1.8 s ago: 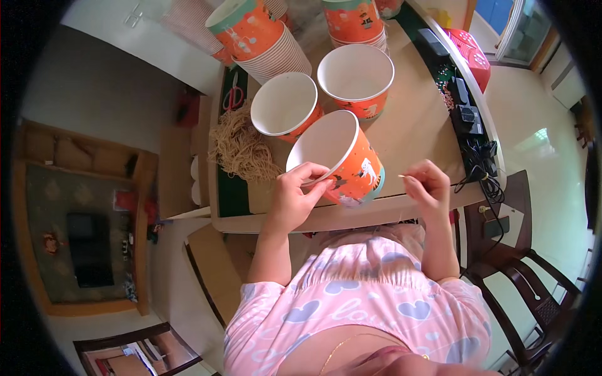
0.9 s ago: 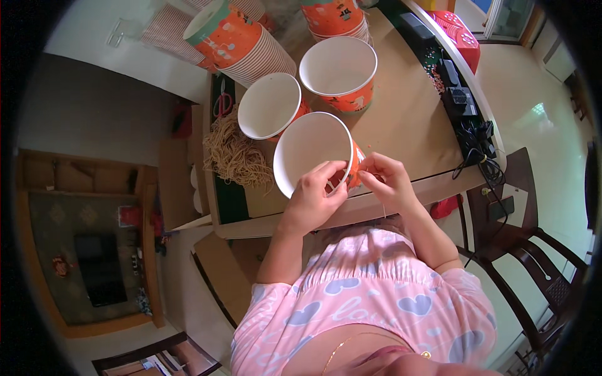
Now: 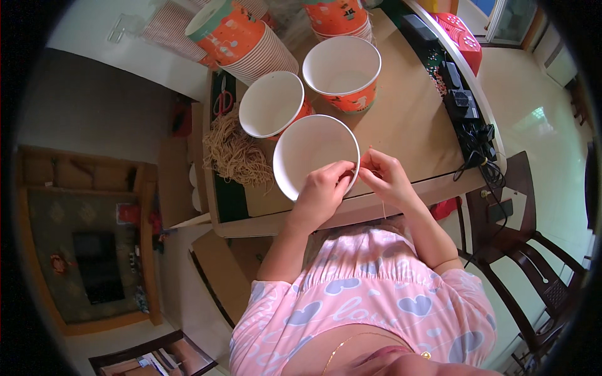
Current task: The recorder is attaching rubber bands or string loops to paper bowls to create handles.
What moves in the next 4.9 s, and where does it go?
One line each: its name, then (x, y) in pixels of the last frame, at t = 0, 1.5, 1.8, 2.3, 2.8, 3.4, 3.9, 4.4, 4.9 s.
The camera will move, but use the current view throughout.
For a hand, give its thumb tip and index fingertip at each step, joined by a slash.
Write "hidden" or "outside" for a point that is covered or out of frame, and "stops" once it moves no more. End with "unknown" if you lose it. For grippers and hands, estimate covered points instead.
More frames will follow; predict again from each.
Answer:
orange paper bowl: (316, 157) (297, 160) (294, 161) (296, 157) (295, 160) (292, 158) (291, 157) (286, 157) (291, 152)
piece of tan string: (383, 203) (325, 190) (335, 194) (332, 180) (322, 204) (327, 178) (322, 176) (317, 170) (316, 175)
left hand: (350, 176)/(353, 168) (315, 164)/(314, 164) (317, 164)/(315, 165) (347, 198)/(354, 192) (310, 171)/(317, 177) (330, 165)/(331, 165) (325, 164)/(326, 167) (320, 184)/(317, 180) (314, 179)/(314, 178)
right hand: (358, 169)/(359, 171) (330, 172)/(331, 161) (330, 169)/(330, 164) (323, 168)/(325, 161) (331, 180)/(329, 175) (326, 155)/(328, 154) (328, 149)/(323, 145) (323, 157)/(326, 153) (324, 162)/(327, 161)

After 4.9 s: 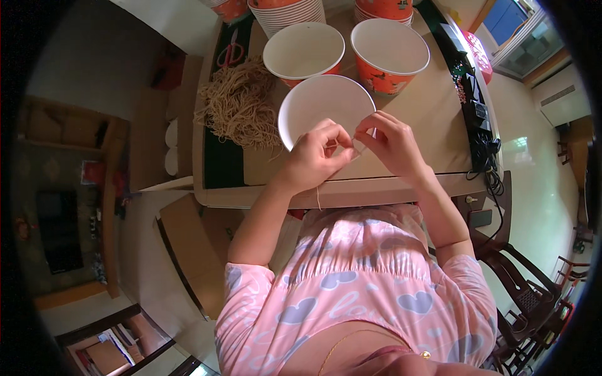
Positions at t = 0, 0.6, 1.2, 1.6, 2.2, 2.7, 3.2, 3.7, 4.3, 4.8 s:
orange paper bowl: (326, 117) (320, 117) (317, 120) (316, 119) (326, 126) (331, 126) (334, 129) stops
piece of tan string: (350, 147) (320, 180) (336, 141) (327, 144) (341, 151) (338, 149) (338, 147) stops
left hand: (348, 150)/(348, 149) (342, 135)/(345, 137) (330, 140)/(333, 136) (320, 140)/(320, 136) (334, 154)/(333, 148) (331, 150)/(330, 146) (332, 147)/(330, 144) (331, 146)/(329, 143) (327, 145)/(327, 142) (326, 144)/(325, 141)
right hand: (361, 135)/(364, 134) (355, 143)/(353, 133) (346, 143)/(348, 139) (338, 151)/(340, 130) (348, 151)/(353, 146) (347, 154)/(346, 148) stops

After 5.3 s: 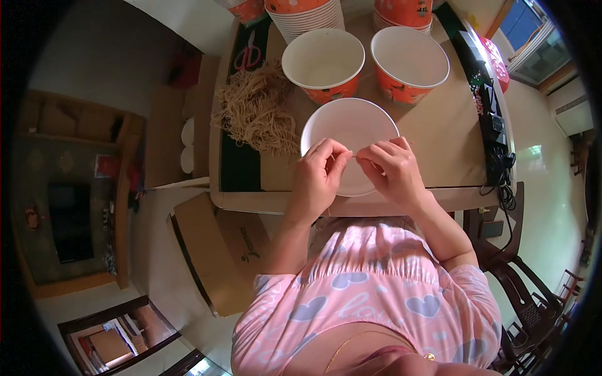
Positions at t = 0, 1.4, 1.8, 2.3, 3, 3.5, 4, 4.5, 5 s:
orange paper bowl: (350, 142) (351, 136) (349, 138) (346, 151) (379, 131) (377, 136) (377, 136) (377, 136) (384, 131)
piece of tan string: (354, 156) (371, 170) (343, 163) (336, 138) (339, 146) (343, 162) (338, 168) (356, 168) (364, 133)
left hand: (348, 154)/(344, 156) (355, 182)/(356, 185) (314, 164)/(316, 171) (296, 122)/(300, 129) (317, 175)/(331, 170) (339, 185)/(355, 186) (341, 180)/(352, 182) (360, 192)/(362, 181) (391, 174)/(390, 167)
right hand: (365, 161)/(365, 158) (389, 168)/(390, 165) (391, 173)/(392, 168) (390, 174)/(397, 162) (361, 93)/(353, 85) (367, 210)/(364, 207) (399, 183)/(397, 182) (423, 174)/(421, 160) (400, 171)/(401, 166)

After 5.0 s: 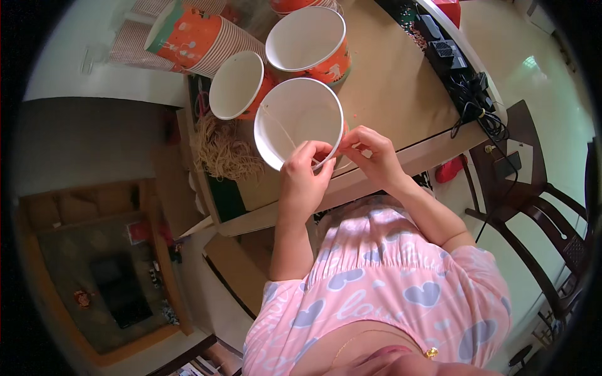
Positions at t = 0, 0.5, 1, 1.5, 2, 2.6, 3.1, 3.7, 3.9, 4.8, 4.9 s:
orange paper bowl: (300, 124) (295, 127) (295, 127) (295, 127) (294, 128) (291, 130) (287, 136) (281, 144) (279, 144) (274, 150) (274, 151)
piece of tan string: (287, 134) (280, 139) (282, 137) (283, 139) (279, 135) (327, 148) (272, 150) (293, 146) (292, 146) (258, 152) (322, 156)
left hand: (331, 160)/(326, 153) (329, 158)/(327, 145) (334, 157)/(321, 169) (329, 164)/(325, 166) (326, 150)/(330, 144) (317, 146)/(315, 144) (312, 181)/(308, 170) (325, 172)/(316, 165) (321, 169)/(313, 167) (312, 163)/(312, 162) (313, 165)/(311, 164)
right hand: (344, 151)/(342, 147) (348, 149)/(342, 144) (343, 166)/(351, 155) (340, 169)/(342, 165) (342, 153)/(343, 147) (345, 140)/(345, 130) (330, 140)/(331, 135) (329, 151)/(328, 148) (328, 149)/(328, 145) (323, 143)/(320, 143) (328, 136)/(325, 133)

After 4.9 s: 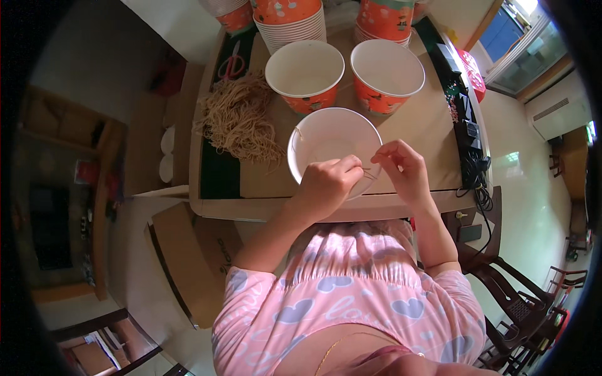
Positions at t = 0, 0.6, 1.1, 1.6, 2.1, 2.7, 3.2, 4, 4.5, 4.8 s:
orange paper bowl: (335, 150) (323, 143) (323, 145) (323, 146) (327, 144) (327, 145) (329, 145) (323, 142) stops
piece of tan string: (367, 173) (292, 144) (351, 161) (351, 164) (301, 153) (359, 162) (305, 152) (291, 149) stops
left hand: (355, 178)/(355, 177) (356, 173)/(358, 171) (348, 179)/(356, 170) (346, 179)/(354, 169) (353, 172)/(351, 169) (352, 173)/(352, 170) (357, 175)/(354, 170) (350, 152)/(353, 160) (353, 157)/(355, 160) (352, 164)/(354, 164)
right hand: (378, 159)/(377, 155) (367, 160)/(352, 151) (367, 159)/(356, 153) (364, 161)/(363, 157) (365, 165)/(365, 162) (372, 158)/(367, 145) (365, 163)/(366, 160) (356, 166)/(360, 158) stops

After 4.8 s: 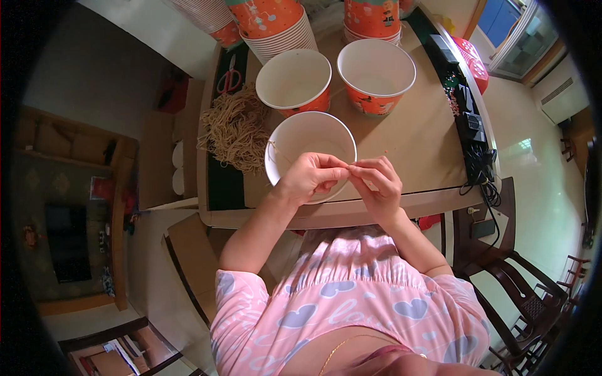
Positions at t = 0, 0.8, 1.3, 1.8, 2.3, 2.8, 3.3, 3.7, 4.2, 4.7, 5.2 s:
piece of tan string: (283, 157) (286, 154) (287, 158) (346, 172) (345, 172) (345, 173) (344, 172) (281, 167) (282, 169) (344, 173) (344, 175)

